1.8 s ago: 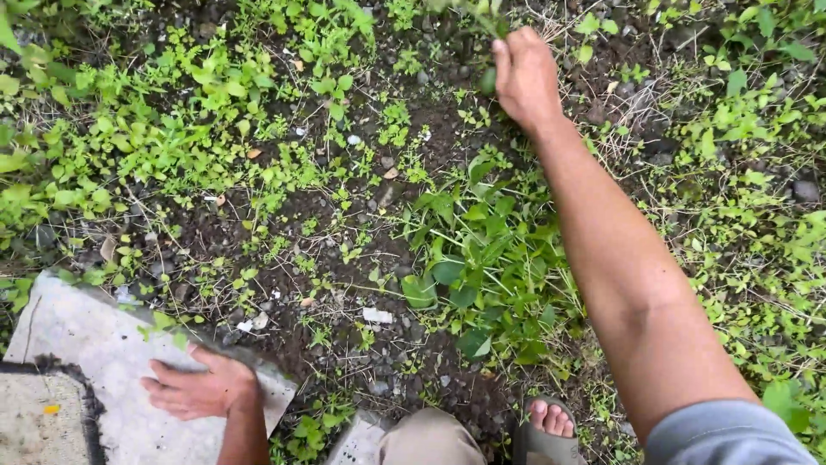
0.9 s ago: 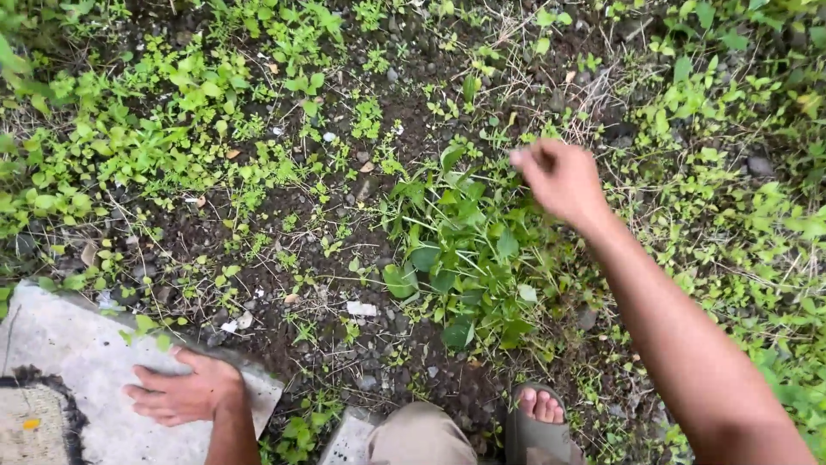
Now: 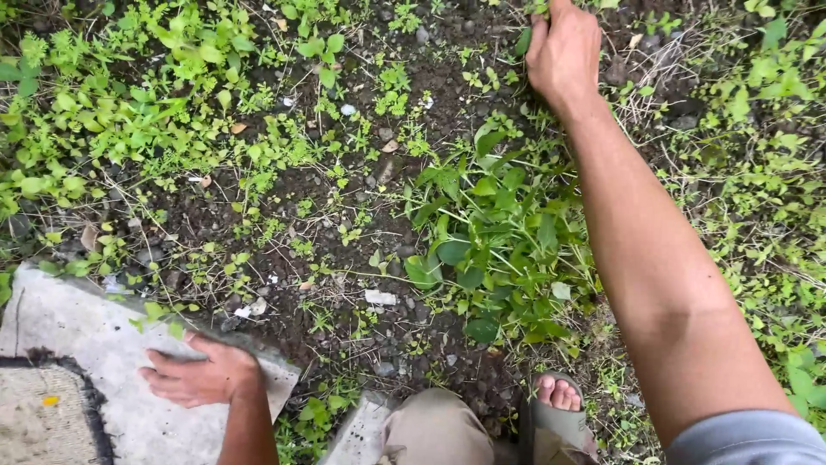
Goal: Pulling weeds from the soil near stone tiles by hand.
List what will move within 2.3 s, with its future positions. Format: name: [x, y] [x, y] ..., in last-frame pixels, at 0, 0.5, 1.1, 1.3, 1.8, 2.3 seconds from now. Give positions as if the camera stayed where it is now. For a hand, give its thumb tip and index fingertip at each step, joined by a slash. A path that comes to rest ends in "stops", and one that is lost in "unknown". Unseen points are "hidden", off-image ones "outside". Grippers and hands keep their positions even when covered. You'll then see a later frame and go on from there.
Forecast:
weed sprig with a dark green leaf: [527, 36] [570, 168] hidden hidden hidden hidden
tiny light green seedling: [483, 80] [483, 80] [483, 80] [466, 84] hidden hidden
right hand: [549, 23]/[531, 31] [569, 146]/[559, 177] [484, 103]/[487, 87] [468, 98]/[470, 87] [519, 219]/[505, 183] [624, 10]/[609, 25]

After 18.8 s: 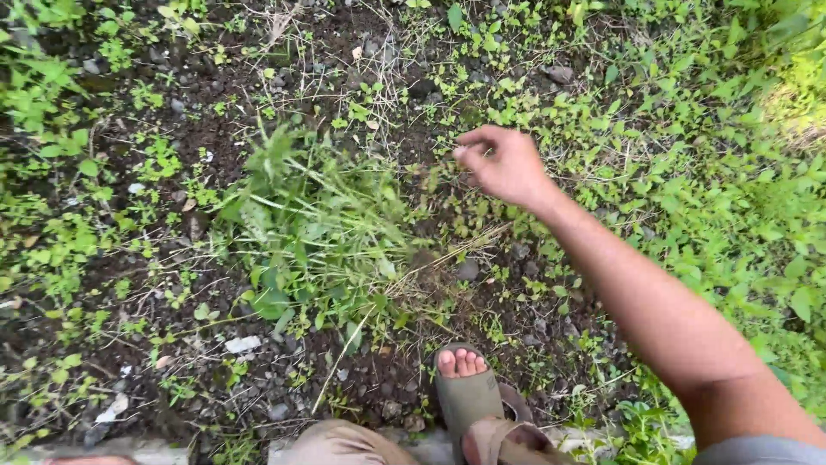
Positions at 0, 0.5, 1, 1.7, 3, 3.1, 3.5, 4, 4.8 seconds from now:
long-stemmed weed with pointed leaves: hidden hidden hidden hidden [246, 0] [302, 61] [326, 116] stops
right hand: [466, 163]/[457, 148] [483, 168]/[476, 162] [591, 283]/[597, 261] [314, 210]/[335, 183] [286, 149]/[298, 169] [330, 175]/[349, 155] [58, 218]/[52, 201] [22, 178]/[26, 178] [62, 160]/[56, 144]

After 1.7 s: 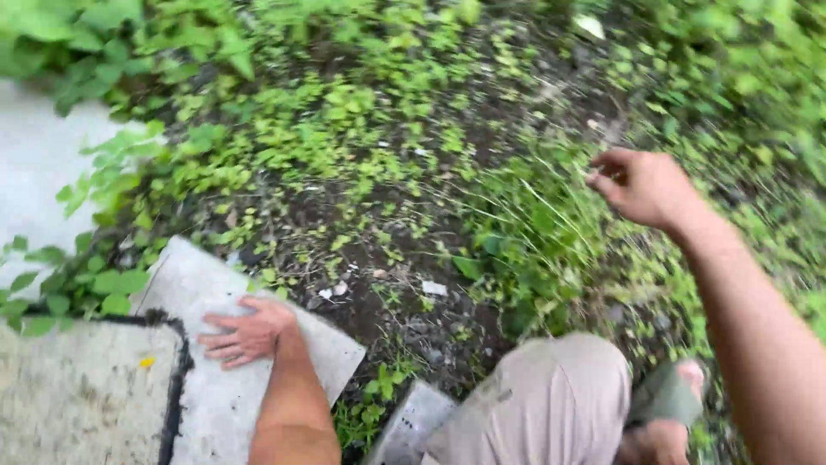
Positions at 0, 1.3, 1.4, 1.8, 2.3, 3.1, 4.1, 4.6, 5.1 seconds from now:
long-stemmed weed with pointed leaves: hidden [553, 50] [560, 95] [555, 137] stops
thin weed with yellow-green leaves: hidden hidden hidden hidden hidden [383, 25] [385, 17] [392, 46] [377, 19]
left hand: [235, 297]/[200, 320] [234, 315]/[203, 339] [236, 315]/[205, 340] [241, 316]/[211, 334] [243, 318]/[212, 335] [235, 312]/[208, 336] [231, 306]/[207, 329] [239, 314]/[209, 339] [240, 315]/[209, 338]
right hand: [585, 177]/[592, 167] [561, 138]/[557, 155] [576, 166]/[590, 158] [375, 147]/[375, 135] [337, 121]/[337, 122] [357, 119]/[354, 109] [387, 35]/[390, 30] [392, 61]/[388, 51] [384, 34]/[378, 42]

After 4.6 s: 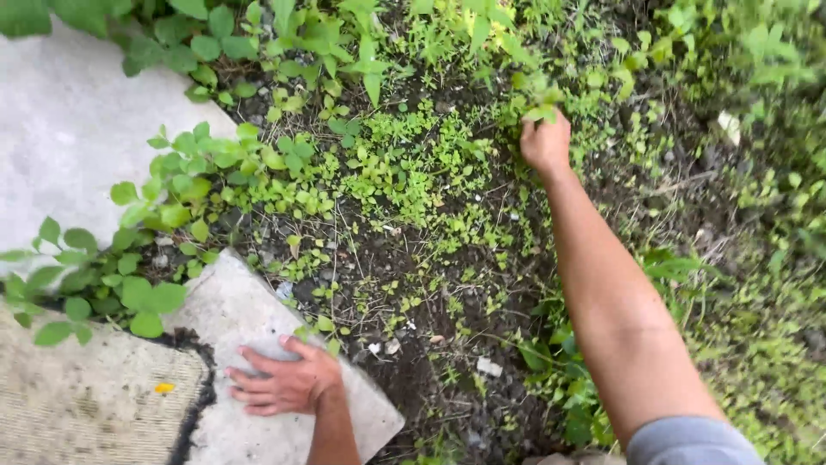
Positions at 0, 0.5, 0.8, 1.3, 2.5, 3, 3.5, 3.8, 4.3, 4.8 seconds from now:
thin weed with yellow-green leaves: [539, 103] [530, 64] [546, 76] [709, 251] hidden hidden hidden hidden hidden hidden
small-leaved weed tuft: hidden hidden hidden hidden hidden [492, 228] [466, 209] [495, 243] hidden hidden
right hand: [529, 116]/[527, 102] [526, 80]/[515, 84] [553, 84]/[540, 92] [686, 293]/[704, 290] [528, 163]/[526, 169] [620, 293]/[638, 268] [462, 227]/[470, 223] [490, 271]/[501, 270] [522, 281]/[530, 250] [388, 176]/[392, 175]

